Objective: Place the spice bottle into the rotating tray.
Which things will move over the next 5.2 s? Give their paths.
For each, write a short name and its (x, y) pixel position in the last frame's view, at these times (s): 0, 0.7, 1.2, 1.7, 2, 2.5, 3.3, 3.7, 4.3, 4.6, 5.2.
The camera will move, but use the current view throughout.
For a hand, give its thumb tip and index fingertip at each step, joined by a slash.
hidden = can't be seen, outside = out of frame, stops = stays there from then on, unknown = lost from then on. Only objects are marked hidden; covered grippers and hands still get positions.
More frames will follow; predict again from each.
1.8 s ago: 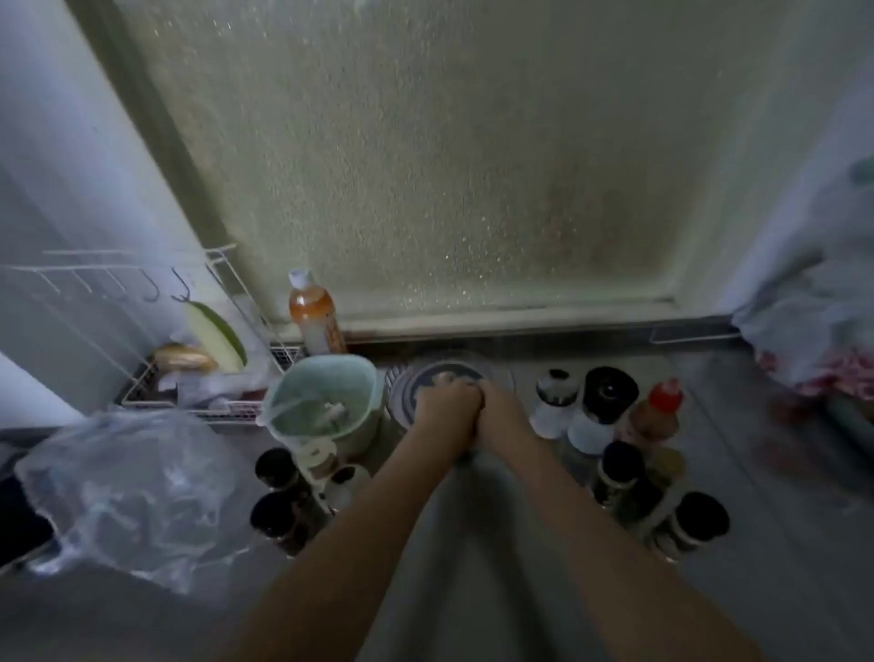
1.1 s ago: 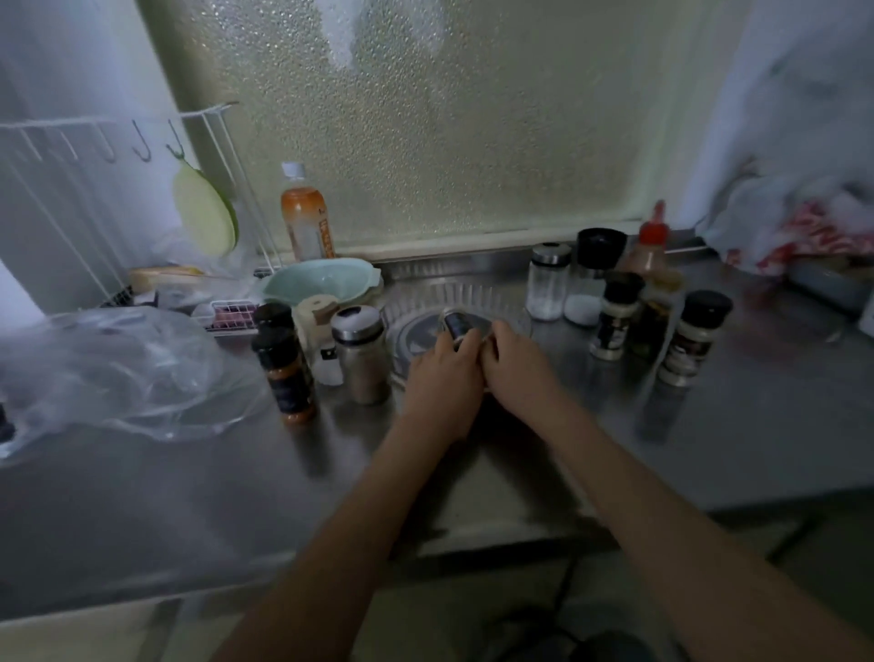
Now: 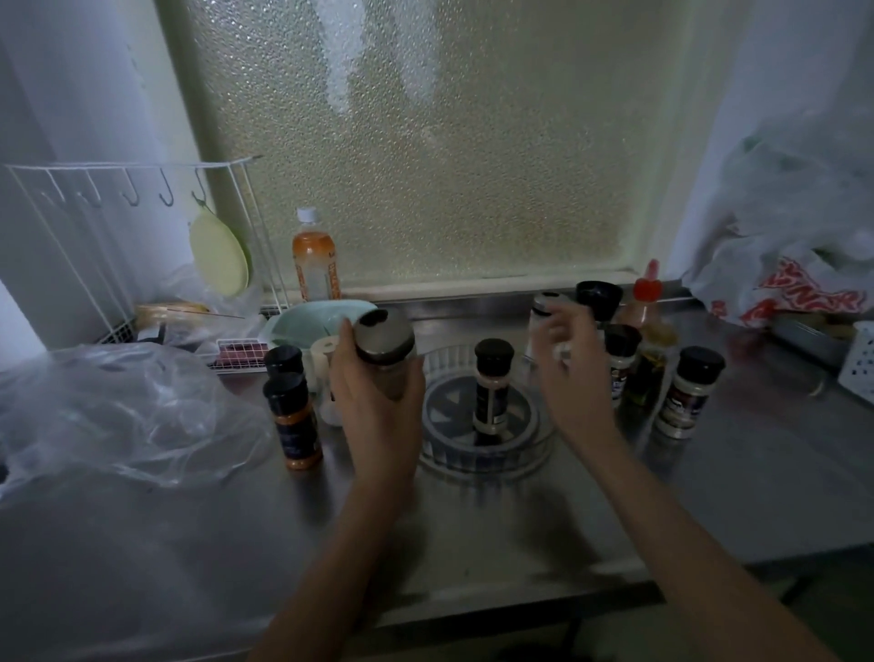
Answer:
steel-lidded glass shaker of brown spice: (385, 355) (444, 334) stops
black-capped pale spice bottle: (619, 360) (598, 320) (504, 378) stops
black-capped orange spice bottle: (294, 423) (294, 423) (346, 379) (442, 391) (438, 392) (409, 367) stops
steel-lidded glass shaker of salt: (546, 321) (546, 321) (546, 321) (540, 322) (522, 300) (530, 376) stops
black-capped brown spice bottle: (284, 363) (284, 363) (284, 363) (284, 363) (284, 363) (284, 363) (326, 363) (476, 398) (439, 394) (440, 393) (446, 400)
black-topped glass salt grinder: (597, 303) (597, 303) (597, 303) (597, 303) (597, 303) (597, 303) (575, 331) (495, 299) (484, 316) stops
red-nozzle chili sauce bottle: (643, 308) (643, 308) (643, 308) (643, 308) (643, 308) (643, 308) (643, 308) (643, 308) (643, 308) (629, 336) (567, 343)
left hand: (417, 358)/(345, 317) (383, 374)/(318, 333) (342, 367)/(309, 342) (458, 393)/(456, 355) (463, 394)/(455, 347) (350, 370)/(303, 341) (343, 356)/(309, 345) (490, 412)/(464, 372) (451, 411)/(418, 380) (446, 416)/(415, 382) (359, 395)/(313, 385)
right hand: (529, 323)/(542, 305) (586, 306)/(607, 284) (520, 308)/(512, 294) (522, 318)/(535, 295) (505, 297)/(502, 264) (557, 281)/(552, 250) (550, 311)/(592, 284) (476, 289)/(502, 256) (580, 238)/(605, 211) (630, 290)/(628, 274) (560, 286)/(564, 259)

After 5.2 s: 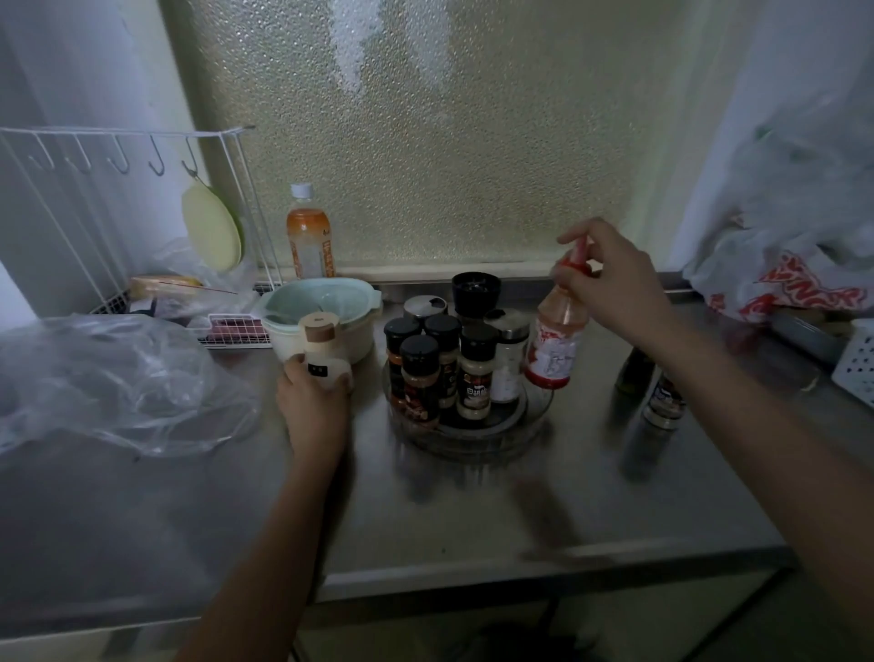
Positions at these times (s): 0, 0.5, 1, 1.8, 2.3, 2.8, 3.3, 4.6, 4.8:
steel-lidded glass shaker of brown spice: (425, 308) (425, 308) (425, 308) (425, 308) (425, 308) (425, 308) (425, 308) (425, 308) (459, 314)
red-nozzle chili sauce bottle: (557, 328) (538, 348) (443, 373) (443, 373) (443, 373) (439, 369) (419, 363) (412, 290) (412, 290)
beige-capped white seasoning bottle: (324, 355) (311, 334) (477, 389) (444, 299) stops
black-capped pale spice bottle: (666, 397) (666, 397) (666, 397) (613, 326) (552, 379) (485, 392) stops
small gold-capped dark bottle: (635, 371) (635, 371) (635, 371) (635, 371) (635, 371) (637, 355) (518, 378) (420, 367) (401, 350)
left hand: (348, 374)/(303, 362) (352, 342)/(309, 336) (496, 415)/(459, 370) (402, 391)/(375, 381) (408, 407)/(408, 407) (458, 407)/(422, 392) (439, 409)/(404, 379) (422, 405)/(418, 387) (444, 389)/(434, 354)
right hand: (553, 269)/(558, 243) (541, 278)/(553, 259) (560, 270)/(556, 263) (580, 310)/(608, 273) (524, 361)/(534, 321) (610, 342)/(641, 310) (487, 381)/(515, 329) (520, 468)/(516, 419) (490, 475)/(482, 433)

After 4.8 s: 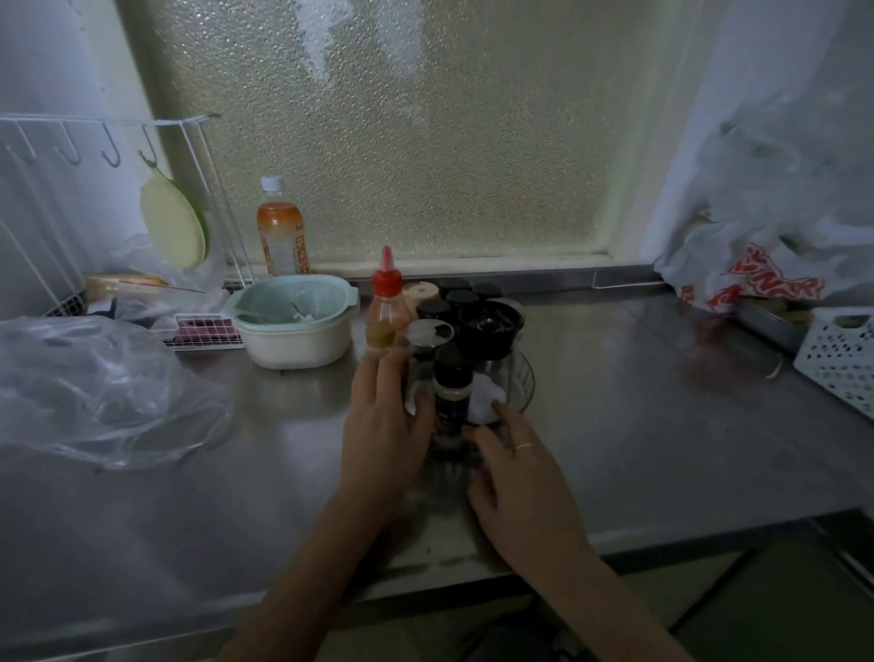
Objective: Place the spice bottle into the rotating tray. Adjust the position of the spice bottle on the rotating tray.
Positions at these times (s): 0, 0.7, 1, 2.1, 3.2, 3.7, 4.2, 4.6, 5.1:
steel-lidded glass shaker of brown spice: (486, 308) (519, 324) (544, 318) (466, 394) (461, 390) (465, 392) (474, 386) (451, 394) (382, 343)
steel-lidded glass shaker of salt: (425, 358) (425, 358) (425, 358) (425, 358) (421, 366) (421, 371) (416, 389) (387, 315) (387, 315)
black-topped glass salt grinder: (488, 358) (488, 358) (485, 361) (416, 278) (511, 346) (508, 344) (508, 344) (508, 344) (488, 350)
black-capped pale spice bottle: (451, 396) (429, 392) (421, 388) (388, 369) (340, 416) (350, 433) (320, 453) (324, 423) (481, 375)
left hand: (425, 387)/(414, 351) (465, 400)/(454, 312) (516, 354)/(460, 313) (434, 254)/(382, 193) (431, 364)/(436, 301) (442, 369)/(425, 322) (418, 396)/(422, 343) (394, 293)/(375, 262) (386, 275)/(393, 296)
right hand: (473, 472)/(464, 430) (495, 349)/(502, 308) (529, 316)/(556, 281) (448, 392)/(463, 333) (487, 365)/(503, 333) (445, 392)/(487, 357) (449, 403)/(488, 369) (444, 406)/(483, 371) (457, 372)/(477, 337)

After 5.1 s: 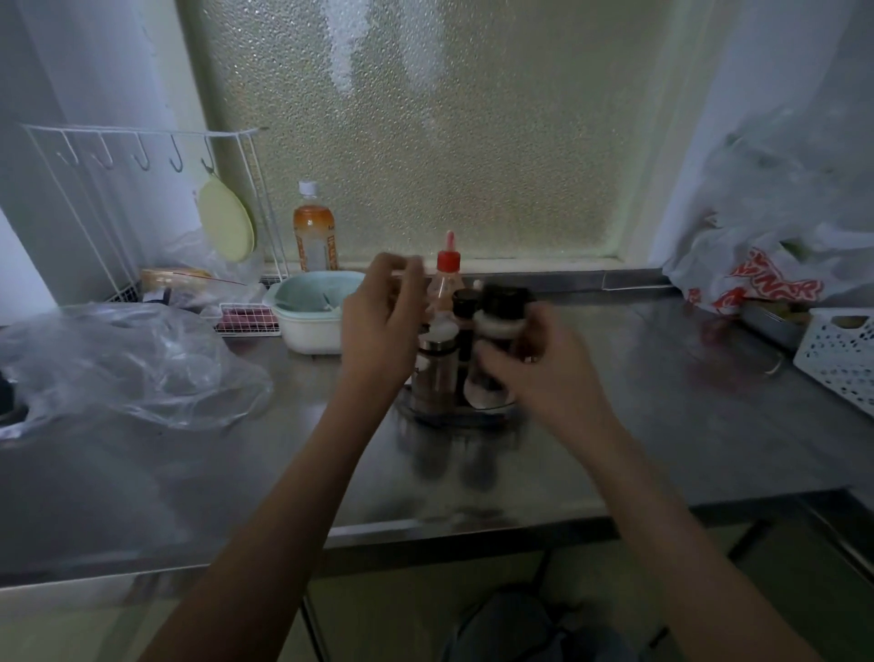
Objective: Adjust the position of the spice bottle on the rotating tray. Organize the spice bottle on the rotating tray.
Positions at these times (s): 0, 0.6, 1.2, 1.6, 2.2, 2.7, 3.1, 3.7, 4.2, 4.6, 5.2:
black-topped glass salt grinder: (502, 331) (487, 339) (434, 355) (438, 352) (456, 350) (423, 337) (414, 326) (413, 324) (414, 321) (419, 300) (419, 300)
beige-capped white seasoning bottle: (455, 284) (455, 284) (455, 284) (455, 284) (455, 284) (455, 284) (455, 284) (455, 284) (455, 284) (455, 284) (522, 350)
black-capped pale spice bottle: (496, 345) (545, 349) (480, 320) (472, 309) (463, 305) (455, 302) stops
small gold-capped dark bottle: (437, 275) (437, 275) (437, 275) (437, 275) (437, 275) (437, 275) (437, 275) (437, 275) (515, 258) (536, 190) (417, 296)
left hand: (417, 262)/(421, 281) (513, 350)/(465, 311) (464, 347)/(416, 295) (469, 345)/(413, 292) (482, 347)/(440, 293) (448, 349)/(401, 299) (437, 352)/(413, 312) (444, 349)/(416, 314) (438, 345)/(428, 319) (445, 279)/(408, 239) (421, 321)/(410, 326)
right hand: (474, 346)/(492, 317) (533, 349)/(551, 303) (468, 338)/(467, 281) (465, 327)/(465, 281) (492, 417)/(476, 410) (444, 427)/(431, 385) (435, 417)/(407, 390) (515, 285)/(497, 273) (513, 294)/(493, 282) (527, 157)/(522, 156) (502, 323)/(507, 315)

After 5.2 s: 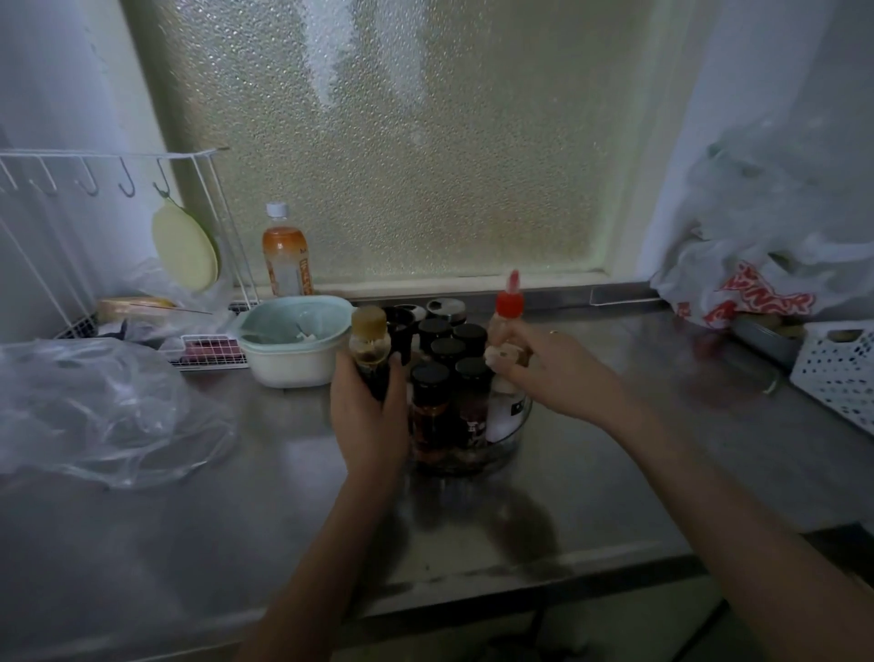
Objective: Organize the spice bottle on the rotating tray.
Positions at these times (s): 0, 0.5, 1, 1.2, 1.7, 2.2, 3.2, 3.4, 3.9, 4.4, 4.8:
black-capped brown spice bottle: (471, 403) (471, 403) (471, 403) (471, 403) (471, 403) (471, 403) (471, 403) (471, 403) (471, 403) (471, 403) (450, 409)
red-nozzle chili sauce bottle: (508, 317) (508, 317) (508, 317) (508, 317) (513, 418) (523, 366) (509, 364) (510, 365) (511, 363) (502, 365) (484, 368)
beige-capped white seasoning bottle: (507, 388) (578, 314) (503, 317) (488, 336) (467, 332) stops
small gold-capped dark bottle: (371, 355) (361, 366) (359, 358) (358, 359) (355, 368) (338, 378) (365, 373) (353, 373) (359, 372) (363, 383) (373, 389)
left hand: (396, 356)/(383, 362) (390, 400)/(366, 380) (375, 403)/(360, 389) (376, 404)/(359, 389) (381, 379)/(358, 384) (370, 377)/(357, 385) (396, 384)/(385, 377) (386, 375)/(372, 376) (393, 378)/(375, 365) (397, 392)/(386, 375) (397, 397)/(375, 357)
right hand: (484, 356)/(490, 346) (590, 299)/(593, 262) (508, 311)/(500, 289) (492, 345)/(474, 318) (505, 463)/(482, 392) (511, 345)/(524, 330) (491, 389)/(519, 361) (492, 391)/(521, 363) (527, 383)/(544, 364) (499, 407)/(508, 389) (444, 429)/(467, 391)

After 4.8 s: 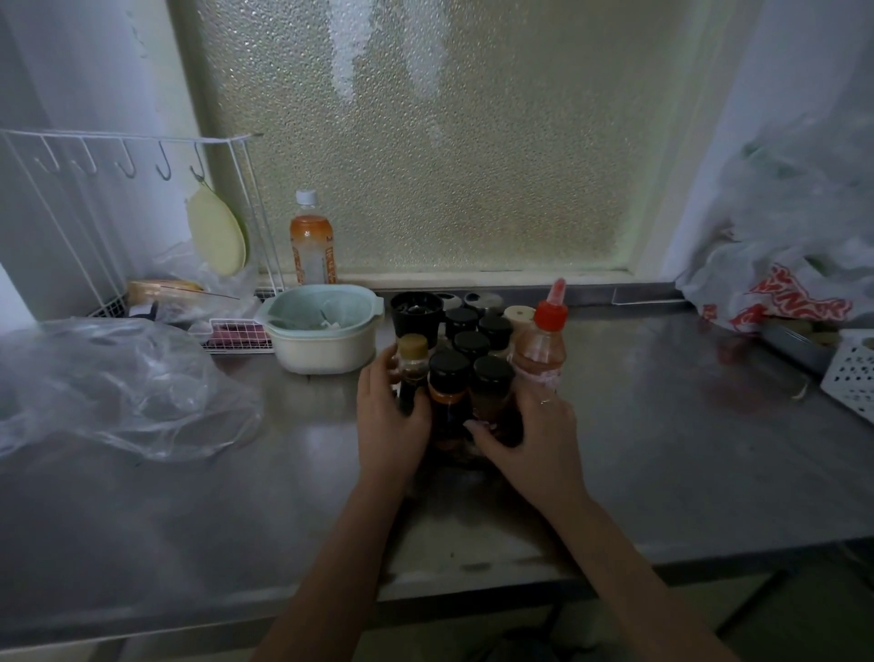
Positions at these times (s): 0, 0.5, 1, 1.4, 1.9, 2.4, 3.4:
clear round rotating tray: (475, 419) (475, 419) (475, 419) (475, 419) (470, 414) (471, 413) (442, 344)
black-capped orange spice bottle: (449, 396) (459, 392) (437, 378) (421, 366) (439, 378) (463, 387) (463, 387)
black-capped brown spice bottle: (492, 396) (500, 369) stops
small gold-capped dark bottle: (412, 374) (398, 365) (415, 369) (457, 378) (485, 398) stops
left hand: (423, 387)/(402, 346) (417, 370)/(396, 361) (437, 378)/(410, 364) (463, 394)/(446, 384) (435, 392)/(426, 393) (466, 419)/(441, 443) (444, 353)/(426, 355)
right hand: (469, 420)/(493, 384) (453, 424)/(478, 422) (447, 422)/(441, 384) (458, 416)/(472, 406) (468, 445)/(484, 450) (514, 444)/(519, 441) (472, 354)/(476, 351)

